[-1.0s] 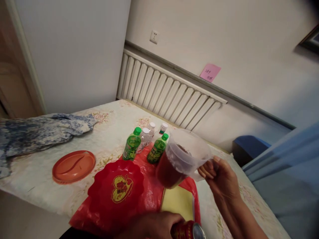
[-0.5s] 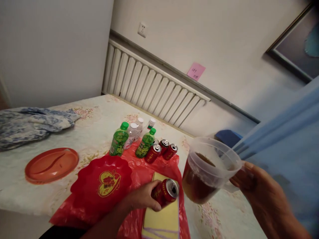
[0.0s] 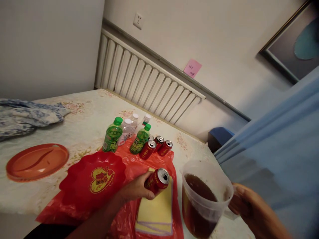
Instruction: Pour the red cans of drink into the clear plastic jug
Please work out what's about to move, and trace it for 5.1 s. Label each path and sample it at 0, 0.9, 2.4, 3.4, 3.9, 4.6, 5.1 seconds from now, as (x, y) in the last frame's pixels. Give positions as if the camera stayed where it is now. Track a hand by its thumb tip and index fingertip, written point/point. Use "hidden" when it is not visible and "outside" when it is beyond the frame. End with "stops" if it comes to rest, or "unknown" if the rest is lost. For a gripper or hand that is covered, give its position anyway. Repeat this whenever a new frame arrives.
clear plastic jug: (204, 198) (198, 200) (196, 199) stops
right hand: (235, 184)/(242, 206) (223, 185)/(233, 204) (217, 182)/(229, 200) stops

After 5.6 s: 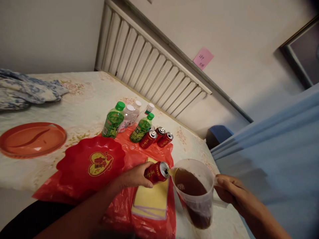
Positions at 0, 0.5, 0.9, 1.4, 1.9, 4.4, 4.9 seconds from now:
clear plastic jug: (193, 192) (193, 192) (192, 192) (189, 191) (189, 176) (148, 146) (148, 146)
red drink can: (157, 172) (157, 172) (157, 173) (157, 173) (159, 186) (163, 185) (187, 171)
left hand: (151, 188)/(158, 168) (151, 188)/(157, 168) (151, 189)/(158, 169) (151, 188)/(158, 169) (151, 208)/(161, 182) unknown
right hand: (216, 178)/(227, 194) (216, 178)/(227, 195) (216, 179)/(225, 195) (215, 179)/(222, 197) (214, 166)/(217, 183) (160, 197)/(164, 177) (187, 175)/(190, 169)

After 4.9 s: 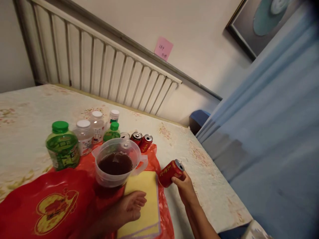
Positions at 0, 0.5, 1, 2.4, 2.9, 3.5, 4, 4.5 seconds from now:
red drink can: (171, 173) (176, 172) (176, 171) (175, 170) (175, 170) (173, 169) (165, 156) (162, 154)
left hand: (140, 213)/(146, 196) (140, 212)/(146, 196) (140, 216)/(146, 197) (140, 208)/(142, 199) (132, 212)/(134, 208) (128, 212)/(131, 207) unknown
right hand: (172, 178)/(174, 169) (176, 176)/(178, 165) (173, 175)/(178, 170) (171, 175)/(178, 168) (170, 175)/(177, 169) (171, 175)/(176, 170) (164, 162)/(168, 157) (161, 159)/(164, 154)

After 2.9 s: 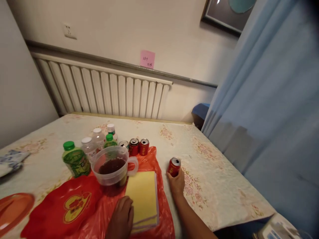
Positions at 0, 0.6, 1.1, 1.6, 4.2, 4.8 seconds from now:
red drink can: (174, 167) (173, 167) (165, 156) (162, 154) stops
red drink can: (144, 147) (144, 147) (144, 147) (144, 147) (144, 147) (157, 181)
right hand: (168, 172)/(175, 166) (170, 172)/(175, 167) (163, 162)/(166, 157) (160, 160)/(163, 154) (144, 148)/(147, 138) (160, 181)/(163, 166)

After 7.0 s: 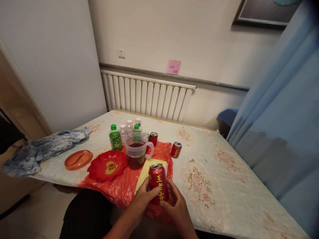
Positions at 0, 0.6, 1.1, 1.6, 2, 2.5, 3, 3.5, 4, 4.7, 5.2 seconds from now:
red drink can: (159, 183) (157, 184) (157, 186) (157, 186) (156, 186) (157, 187) (155, 188) (155, 189) (156, 189) stops
left hand: (160, 187)/(160, 177) (158, 185)/(157, 176) (159, 186)/(157, 177) (160, 187)/(158, 178) (160, 187)/(157, 178) (159, 188)/(158, 178) (160, 189)/(157, 179) (160, 190)/(157, 180) stops
right hand: (161, 201)/(165, 178) (159, 202)/(162, 180) (159, 204)/(162, 182) (159, 205)/(162, 182) (157, 206)/(162, 182) (157, 206)/(162, 182) (156, 209)/(162, 183) (156, 210)/(162, 184) (158, 210)/(163, 185) stops

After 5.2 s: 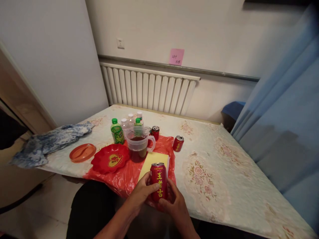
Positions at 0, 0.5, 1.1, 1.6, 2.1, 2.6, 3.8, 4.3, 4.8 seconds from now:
red drink can: (159, 182) (158, 183) (158, 183) (158, 183) (160, 181) (159, 183) (159, 185) (158, 184) (139, 181)
left hand: (161, 184)/(159, 172) (159, 180)/(159, 174) (163, 184)/(160, 174) (163, 183)/(160, 175) (164, 180)/(161, 172) (161, 182)/(160, 174) (162, 184)/(160, 174) (158, 198)/(160, 177) (138, 191)/(140, 172)

